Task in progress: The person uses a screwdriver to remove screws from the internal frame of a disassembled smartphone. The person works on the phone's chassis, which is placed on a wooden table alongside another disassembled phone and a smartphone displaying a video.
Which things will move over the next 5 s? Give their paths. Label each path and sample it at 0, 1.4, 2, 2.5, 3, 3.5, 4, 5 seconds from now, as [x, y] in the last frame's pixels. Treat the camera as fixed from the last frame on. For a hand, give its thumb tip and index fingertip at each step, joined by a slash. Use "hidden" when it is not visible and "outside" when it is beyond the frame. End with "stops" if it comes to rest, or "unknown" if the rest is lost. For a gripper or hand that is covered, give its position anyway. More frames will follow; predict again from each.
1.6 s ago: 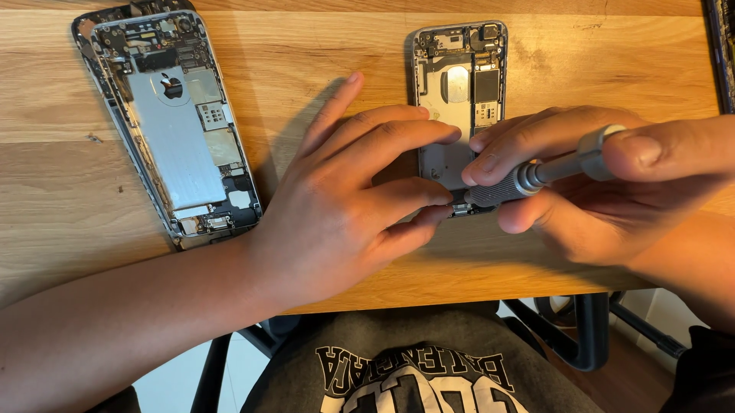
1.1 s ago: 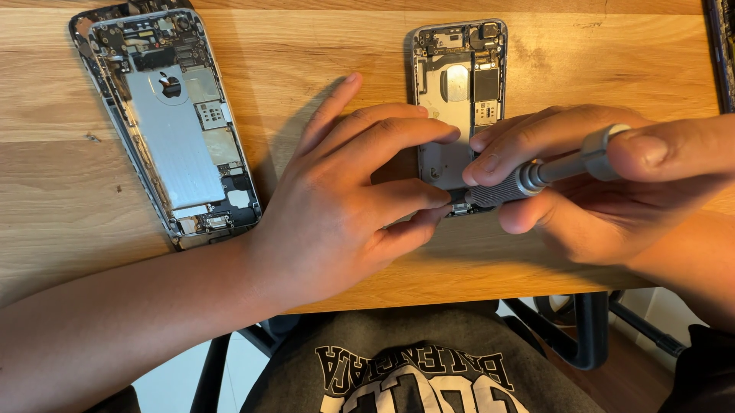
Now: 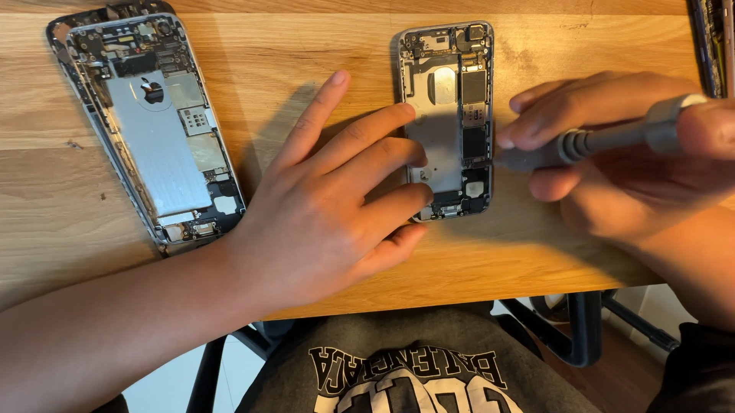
silver precision screwdriver: [580, 143] [539, 127] [535, 146] [541, 151] [552, 132] [511, 143] [484, 150] [503, 169]
small open smartphone chassis: [446, 122] [433, 98] [435, 97] [435, 98] [440, 101] [445, 102] [443, 103] [438, 104]
left hand: [425, 212]/[411, 206] [416, 185]/[404, 184] [419, 194]/[405, 185] [419, 197]/[407, 184] [411, 199]/[400, 147] [420, 201]/[398, 157] [420, 203]/[392, 164] [418, 174]/[398, 185]
right hand: [551, 172]/[698, 108] [532, 154]/[588, 119] [515, 191]/[582, 165] [530, 155]/[599, 159] [542, 150]/[640, 104] [523, 161]/[583, 124] [477, 152]/[531, 133] [505, 190]/[489, 154]

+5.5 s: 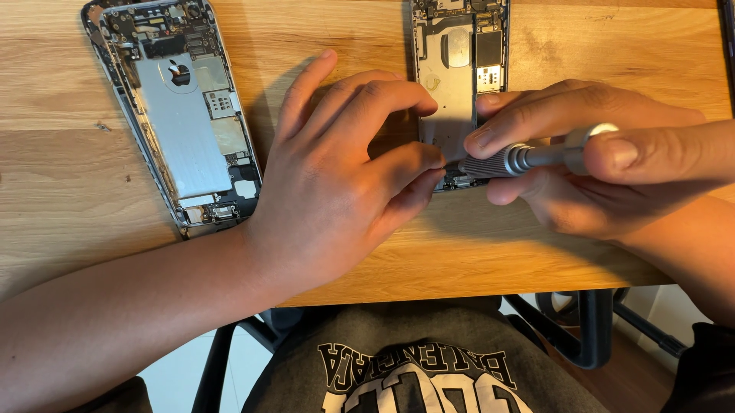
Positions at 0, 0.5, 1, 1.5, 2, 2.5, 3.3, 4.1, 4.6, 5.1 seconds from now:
silver precision screwdriver: [524, 158] [524, 160] [513, 172] [493, 158] [479, 160] [470, 170] [481, 181] [534, 127] [529, 109] [602, 49]
left hand: [440, 161]/[423, 167] [442, 171]/[427, 163] [426, 205]/[415, 168] [425, 201]/[411, 154] [418, 197]/[409, 152] [417, 200]/[416, 145] [419, 184]/[420, 140] [423, 192]/[426, 138] [425, 172]/[416, 151] [429, 161]/[417, 159]
right hand: [526, 187]/[502, 144] [529, 193]/[509, 142] [575, 174]/[488, 160] [501, 185]/[539, 134] [487, 180]/[518, 139] [471, 217]/[498, 172] [470, 229]/[506, 200] [541, 148]/[605, 87] [532, 136]/[602, 66] [566, 80]/[552, 56]

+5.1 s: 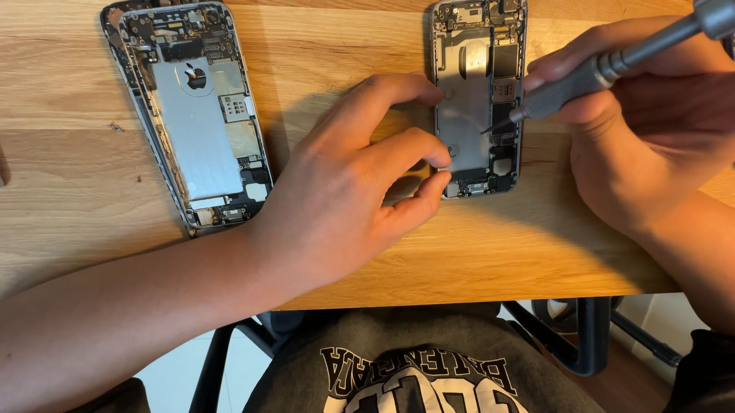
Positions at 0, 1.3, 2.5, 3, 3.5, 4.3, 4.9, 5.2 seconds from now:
silver precision screwdriver: [611, 65] [562, 70] [590, 85] [585, 89] [601, 107] [596, 112] [656, 73] [671, 47]
left hand: [441, 169]/[430, 167] [465, 159]/[455, 158] [464, 168]/[459, 161] [467, 166]/[463, 157] [463, 170]/[467, 157] [464, 175]/[463, 161] [444, 188]/[444, 175] [424, 178]/[441, 178]
right hand: [577, 94]/[561, 70] [530, 93]/[596, 38] [561, 121]/[683, 5] [556, 127]/[674, 34] [573, 139]/[658, 46] [570, 143]/[713, 30] [612, 82]/[606, 74] [625, 51]/[721, 21]

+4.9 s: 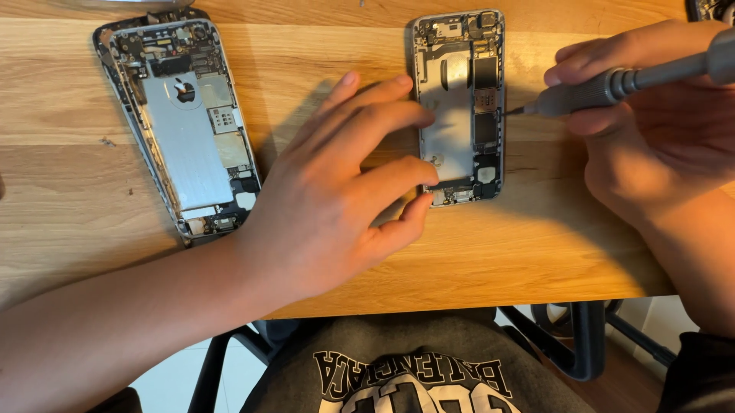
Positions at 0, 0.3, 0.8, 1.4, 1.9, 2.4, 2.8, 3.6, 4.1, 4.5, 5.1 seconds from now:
silver precision screwdriver: [625, 81] [636, 57] [630, 36] [635, 23] [583, 48] [570, 52] [574, 50] [545, 67] [537, 71] stops
small open smartphone chassis: [459, 109] [463, 111] [462, 111] [481, 166] [480, 165] [479, 165] [479, 166] [490, 175] stops
left hand: [428, 195]/[427, 182] [408, 186]/[424, 185] [416, 189]/[426, 179] [434, 235]/[434, 221] [427, 225]/[433, 223] [422, 226]/[431, 225] [421, 228]/[430, 224] [439, 227]/[438, 226] [439, 224]/[439, 223] [436, 223]/[433, 224] [432, 225]/[433, 226]
right hand: [585, 91]/[579, 83] [597, 61]/[676, 34] [587, 46]/outside [584, 37]/outside [552, 66]/outside [546, 72]/[651, 9] [544, 65]/[657, 2] [536, 79]/[626, 5] [533, 76]/[609, 24] [528, 82]/[608, 28] [522, 68]/[598, 20]

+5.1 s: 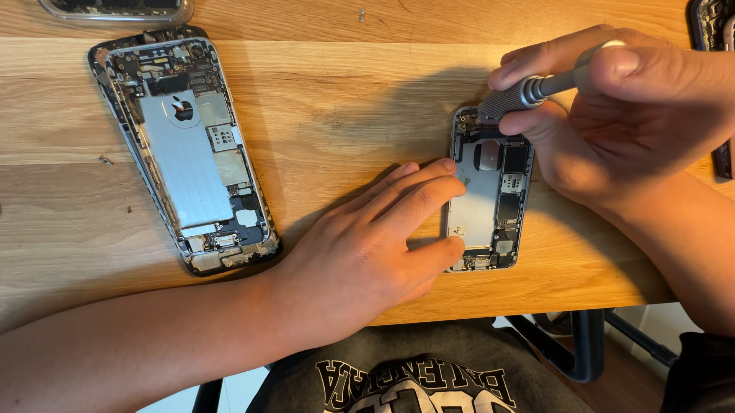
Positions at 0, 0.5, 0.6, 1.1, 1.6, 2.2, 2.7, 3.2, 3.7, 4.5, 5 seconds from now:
silver precision screwdriver: [536, 89] [526, 94] [522, 105] [522, 116] [534, 100] [545, 97] [541, 95] [531, 104] [518, 130] [580, 95] [505, 159]
small open smartphone chassis: [489, 188] [489, 189] [489, 189] [490, 190] [489, 189] [489, 190] [486, 188] [484, 189] [486, 189] [486, 185] [475, 159]
left hand: [431, 239]/[432, 241] [429, 234]/[429, 241] [425, 234]/[426, 245] [430, 235]/[432, 243] [432, 233]/[432, 240] [443, 236]/[437, 232] [435, 235]/[431, 241] [433, 236]/[429, 241] [431, 235]/[433, 234] [440, 245]/[445, 204] [411, 195]/[401, 182]
right hand: [523, 81]/[603, 42] [544, 113]/[589, 66] [507, 127]/[586, 78] [506, 141]/[583, 101] [557, 100]/[601, 65] [531, 104]/[629, 58] [519, 104]/[609, 51] [524, 120]/[598, 70] [518, 164]/[564, 137] [552, 120]/[548, 106] [498, 180]/[558, 123]

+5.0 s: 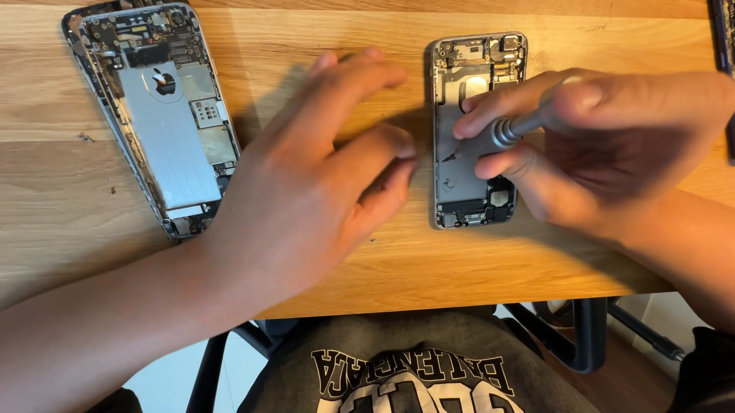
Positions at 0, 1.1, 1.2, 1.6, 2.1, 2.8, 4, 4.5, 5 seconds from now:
silver precision screwdriver: [509, 130] [547, 143] [545, 143] [541, 142] [534, 148] [534, 155] [556, 143] [638, 89] [649, 19]
left hand: [409, 173]/[398, 157] [436, 189]/[438, 172] [438, 190]/[438, 172] [439, 189]/[434, 175] [441, 184]/[432, 178] [440, 183]/[436, 180] [437, 194]/[429, 172] [436, 218]/[433, 190] [433, 219]/[426, 200]
right hand: [502, 156]/[568, 85] [517, 172]/[544, 124] [515, 171]/[542, 121] [514, 171]/[587, 95] [514, 174]/[591, 107] [513, 182]/[599, 129] [531, 174]/[585, 120] [604, 85]/[589, 96] [601, 30]/[641, 10]

